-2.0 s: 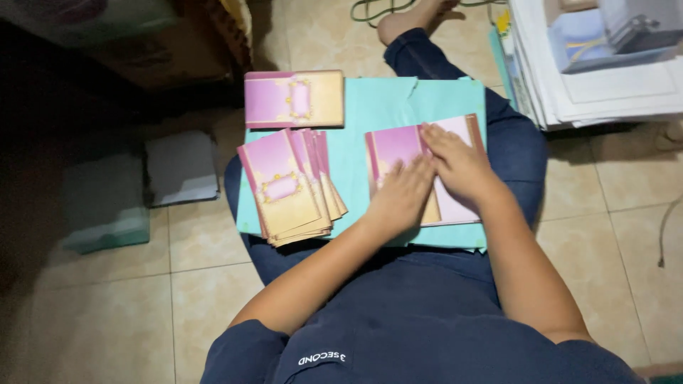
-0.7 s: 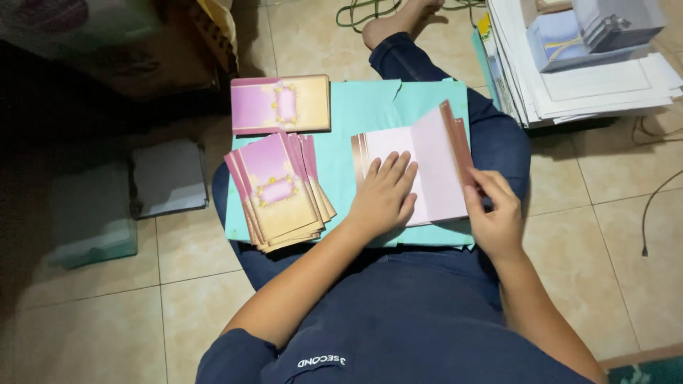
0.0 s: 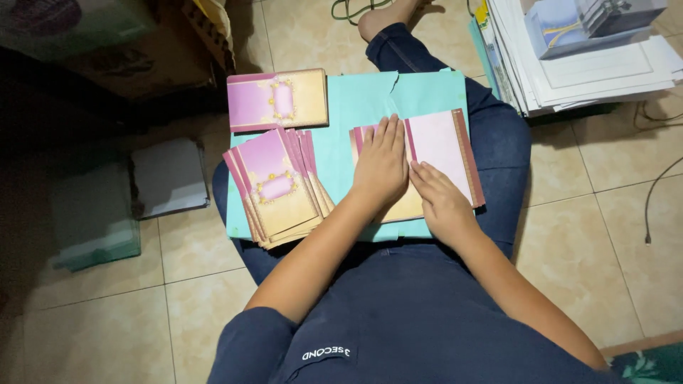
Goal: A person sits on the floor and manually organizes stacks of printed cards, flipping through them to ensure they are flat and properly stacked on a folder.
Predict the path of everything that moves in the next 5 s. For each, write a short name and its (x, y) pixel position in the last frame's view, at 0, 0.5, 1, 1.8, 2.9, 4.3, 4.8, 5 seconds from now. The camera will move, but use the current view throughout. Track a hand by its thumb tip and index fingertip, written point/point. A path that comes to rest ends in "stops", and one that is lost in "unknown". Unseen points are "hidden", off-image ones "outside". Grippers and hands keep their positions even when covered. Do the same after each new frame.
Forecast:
pink and gold printed card: (388, 174) (388, 177) (387, 175) (388, 178) (365, 206) (271, 187) stops
pink and gold printed card: (432, 158) (432, 158) (432, 158) (432, 158) (432, 158) (400, 175) (385, 179) (385, 182)
left hand: (402, 154)/(400, 125) (401, 153)/(397, 123) (401, 154)/(398, 123) (400, 144)/(394, 117) (358, 253)/(390, 214) (393, 175)/(403, 151) (403, 159)/(402, 129) (402, 161)/(402, 131)
right hand: (426, 194)/(409, 172) (425, 190)/(412, 162) (423, 181)/(414, 151) (426, 197)/(411, 169) (430, 193)/(425, 169) (422, 192)/(416, 166) (422, 194)/(413, 165) (415, 160)/(406, 131)

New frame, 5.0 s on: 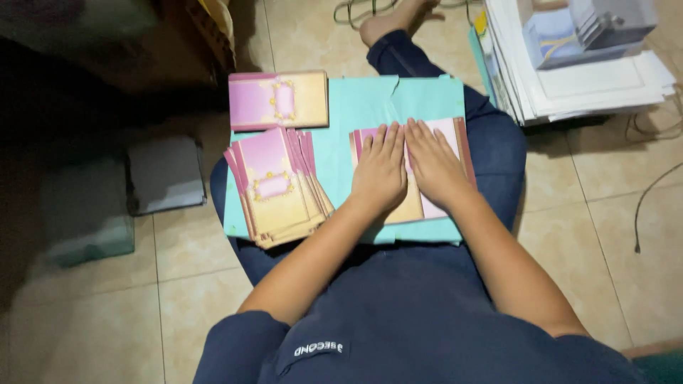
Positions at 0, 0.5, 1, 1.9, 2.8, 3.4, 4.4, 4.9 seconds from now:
pink and gold printed card: (386, 175) (387, 174) (384, 169) (390, 168) (381, 197) (274, 185) (279, 182) (279, 182)
pink and gold printed card: (430, 165) (430, 165) (430, 165) (430, 165) (430, 165) (430, 165) (406, 165) (398, 163)
left hand: (402, 157)/(401, 128) (399, 161)/(399, 130) (406, 163)/(406, 134) (403, 145)/(396, 115) (395, 238)/(414, 209) (319, 219)/(320, 180) (387, 158)/(381, 120) (407, 158)/(404, 125)
right hand: (414, 156)/(405, 128) (413, 156)/(406, 128) (417, 176)/(412, 145) (424, 189)/(410, 162) (426, 151)/(421, 126) (448, 177)/(479, 157) (423, 184)/(416, 157) (423, 191)/(416, 163)

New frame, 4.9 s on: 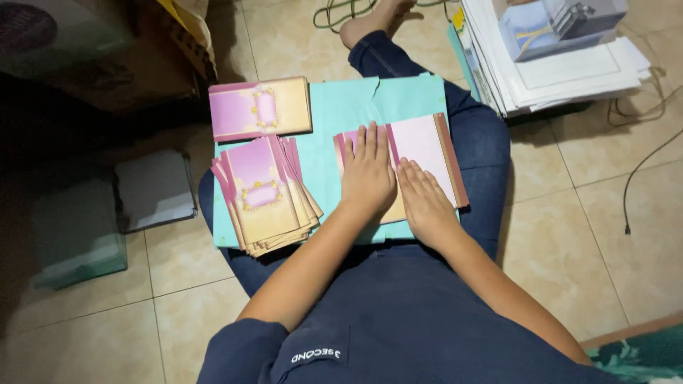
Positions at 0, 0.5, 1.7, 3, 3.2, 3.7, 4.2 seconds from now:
pink and gold printed card: (372, 176) (371, 179) (373, 186) (260, 195) stops
pink and gold printed card: (416, 160) (416, 160) (416, 160) (416, 160) (401, 178) (387, 188) (367, 187)
left hand: (389, 167)/(384, 135) (385, 167)/(382, 133) (386, 174)/(382, 141) (344, 201)/(336, 173) (400, 185)/(401, 157) (354, 156)/(361, 138) (388, 164)/(386, 134)
right hand: (406, 199)/(398, 172) (395, 181)/(389, 150) (396, 165)/(385, 140) (433, 178)/(461, 158) (443, 179)/(459, 158) (404, 192)/(399, 172) (411, 198)/(399, 175)

